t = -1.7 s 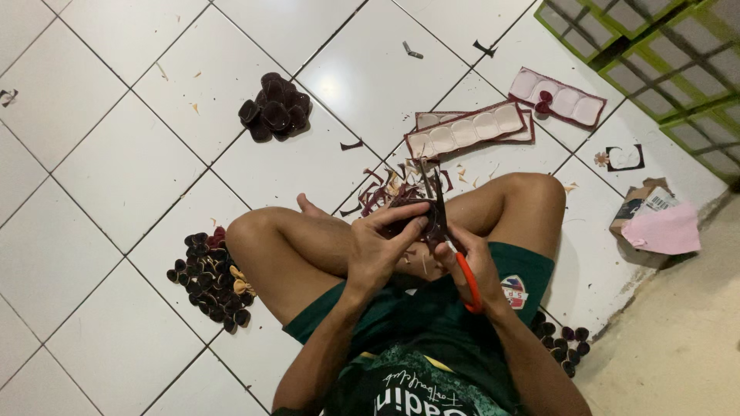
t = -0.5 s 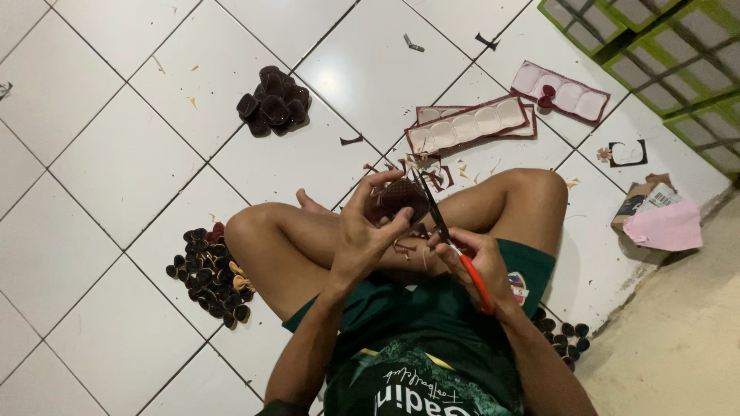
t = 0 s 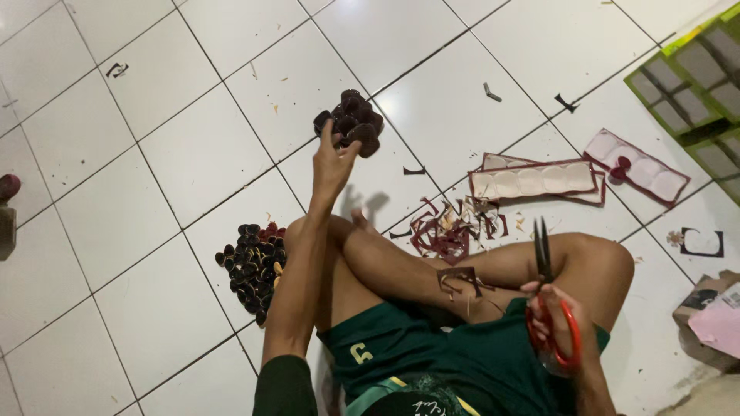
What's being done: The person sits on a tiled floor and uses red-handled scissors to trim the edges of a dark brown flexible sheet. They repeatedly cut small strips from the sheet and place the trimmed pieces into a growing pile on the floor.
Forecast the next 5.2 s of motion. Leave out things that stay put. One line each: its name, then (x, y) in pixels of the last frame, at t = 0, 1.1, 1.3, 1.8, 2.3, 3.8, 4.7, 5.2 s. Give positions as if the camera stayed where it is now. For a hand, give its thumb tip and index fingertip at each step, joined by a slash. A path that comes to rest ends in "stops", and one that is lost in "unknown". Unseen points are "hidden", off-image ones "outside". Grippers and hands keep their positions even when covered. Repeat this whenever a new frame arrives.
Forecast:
red-handled scissors: (547, 295) (548, 281) (548, 282) (485, 293) (481, 284) (503, 288) (506, 297) (501, 297)
dark brown strip with cream backing: (533, 180) (549, 161) (544, 173) (505, 202) (493, 223) (539, 233) stops
left hand: (362, 139)/(327, 112) (502, 161)/(499, 151) (494, 177)/(491, 162) (485, 206)/(483, 187) (472, 230)/(468, 212) (470, 248)/(476, 235) (476, 262)/(487, 250) (466, 252)/(480, 242)
right hand: (549, 286)/(525, 290) (539, 275)/(521, 277) (538, 274)/(520, 277) (496, 293)/(464, 296) (476, 282)/(459, 278) (494, 286)/(484, 281) (496, 296)/(484, 294) (489, 296)/(482, 297)

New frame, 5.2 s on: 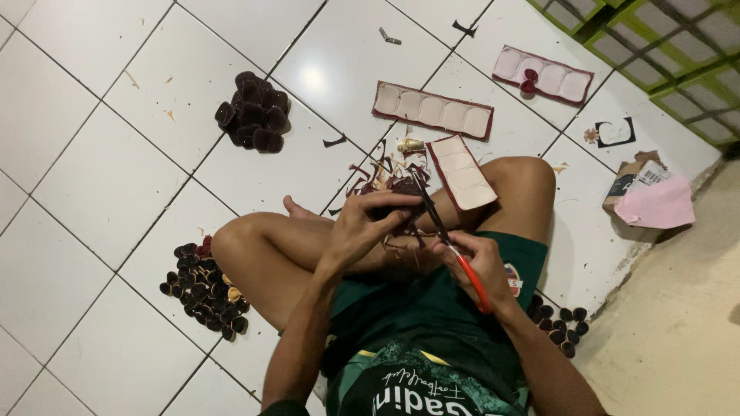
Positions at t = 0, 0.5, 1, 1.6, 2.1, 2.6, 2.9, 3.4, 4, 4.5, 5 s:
small dark brown piece: (399, 200) (394, 196) (394, 202) (400, 207) (402, 212) (396, 203) (391, 186) (394, 190) (399, 194) (408, 205) (409, 205)
left hand: (403, 211)/(414, 198) (409, 203)/(405, 187) (411, 210)/(408, 191) (417, 215)/(417, 198) (418, 220)/(422, 202) (407, 215)/(413, 195) (413, 204)/(404, 184) (412, 211)/(406, 187) (414, 213)/(412, 190) (416, 216)/(418, 195) (419, 215)/(419, 195)
right hand: (435, 246)/(434, 248) (432, 241)/(412, 231) (428, 241)/(420, 242) (434, 241)/(429, 246) (437, 242)/(436, 252) (435, 246)/(433, 248) (425, 241)/(421, 240) (434, 247)/(423, 245) (433, 247)/(433, 255) (435, 248)/(428, 241) (440, 245)/(426, 246)

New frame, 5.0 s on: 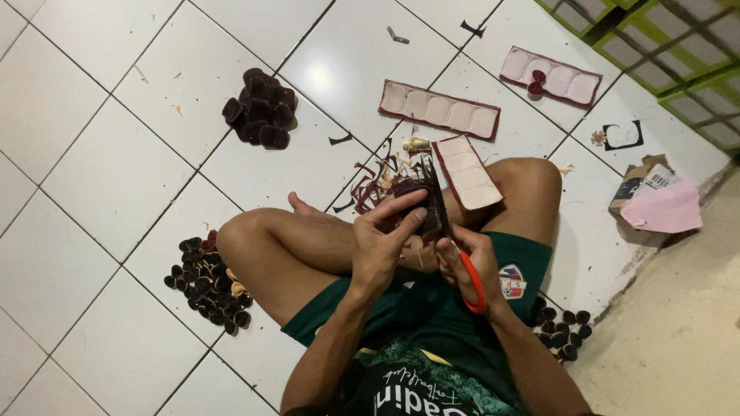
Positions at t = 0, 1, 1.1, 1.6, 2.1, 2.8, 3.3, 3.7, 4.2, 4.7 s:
small dark brown piece: (414, 203) (413, 200) (413, 199) (411, 187) (407, 196) (407, 198) (412, 204) (414, 207) (405, 201) (402, 196)
left hand: (423, 213)/(424, 193) (415, 214)/(428, 198) (413, 214)/(427, 198) (416, 198)/(413, 178) (421, 206)/(413, 185) (421, 209)/(417, 187) (420, 212)/(424, 193) (421, 219)/(428, 201) (410, 211)/(383, 152) (404, 205)/(394, 181)
right hand: (444, 244)/(430, 245) (446, 245)/(437, 246) (447, 246)/(436, 245) (435, 241)/(432, 246) (438, 241)/(422, 230) (441, 241)/(431, 245) (442, 245)/(432, 230) (443, 241)/(433, 233) (440, 244)/(436, 244) (440, 244)/(437, 249)

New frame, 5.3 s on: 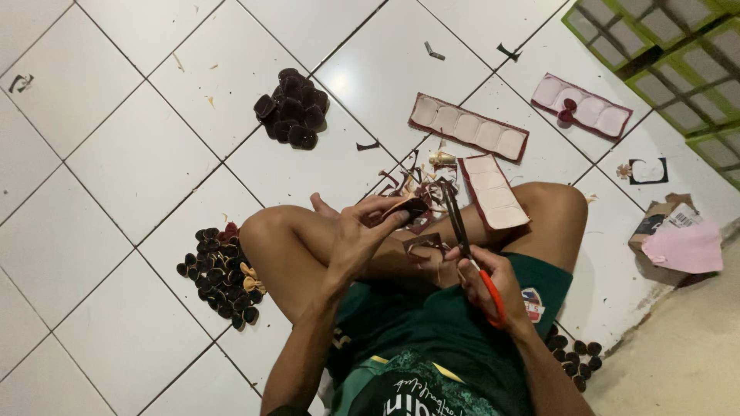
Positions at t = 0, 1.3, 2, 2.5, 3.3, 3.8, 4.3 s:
red-handled scissors: (469, 257) (451, 239) (432, 234) (539, 238) (538, 223) (545, 226) (544, 226)
dark brown strip with cream backing: (493, 193) (493, 193) (493, 193) (493, 193) (493, 193) (493, 193) (492, 177)
left hand: (404, 215)/(407, 200) (312, 142)/(290, 132) (381, 161)/(380, 153) (403, 164)/(405, 154) (424, 166)/(419, 165) (427, 165)/(422, 149) (481, 226)/(487, 196)
right hand: (460, 260)/(449, 260) (455, 233)/(442, 250) (423, 227)/(415, 246) (529, 230)/(517, 230) (527, 210)/(513, 212) (534, 211)/(522, 212) (533, 209)/(519, 211)

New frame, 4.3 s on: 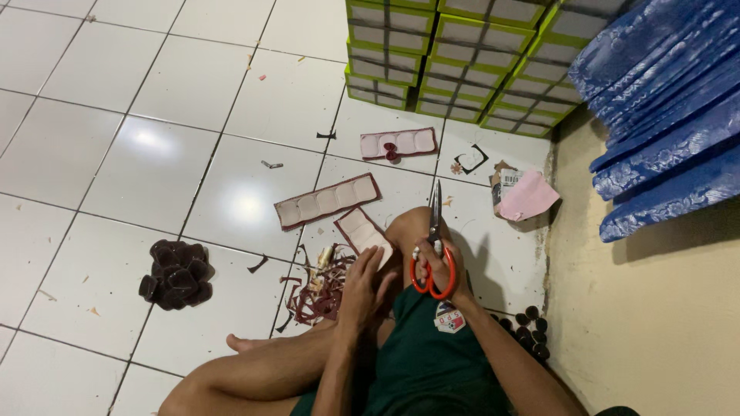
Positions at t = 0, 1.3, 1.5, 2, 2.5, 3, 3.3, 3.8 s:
red-handled scissors: (435, 243) (376, 316) (377, 318) (383, 316) (386, 313) (393, 299) (385, 311) (386, 313)
dark brown strip with cream backing: (363, 236) (323, 278) (321, 282) (324, 283) (332, 286) (329, 252) stops
left hand: (394, 271)/(382, 245) (328, 283)/(317, 269) (331, 287)/(321, 272) (340, 288)/(332, 272) (353, 295)/(346, 279) (342, 295)/(339, 282) (347, 303)/(344, 286) (348, 307)/(345, 288)
right hand: (417, 235)/(412, 242) (371, 325)/(364, 326) (374, 325)/(366, 330) (377, 326)/(389, 341) (379, 318)/(381, 333) (386, 304)/(388, 319) (375, 322)/(373, 315) (374, 325)/(367, 308)

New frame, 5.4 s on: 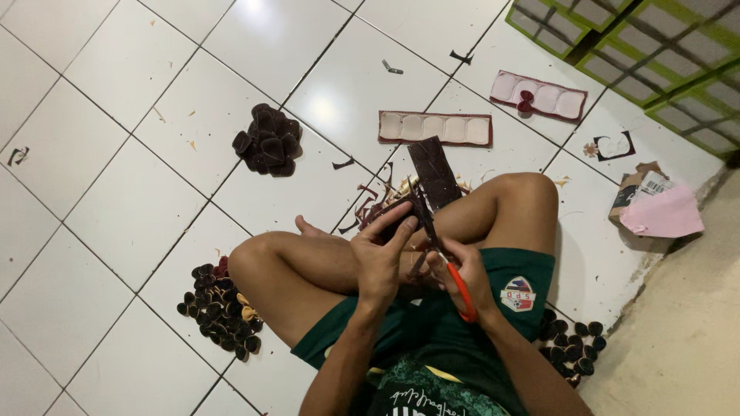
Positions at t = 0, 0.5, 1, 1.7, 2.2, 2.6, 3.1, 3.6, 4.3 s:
right hand: (429, 255)/(419, 250) (428, 258)/(425, 263) (422, 257)/(420, 259) (431, 253)/(421, 250) (431, 252)/(423, 257) (431, 251)/(418, 246) (434, 257)/(426, 258) (431, 260)/(429, 264) (433, 259)/(437, 279)

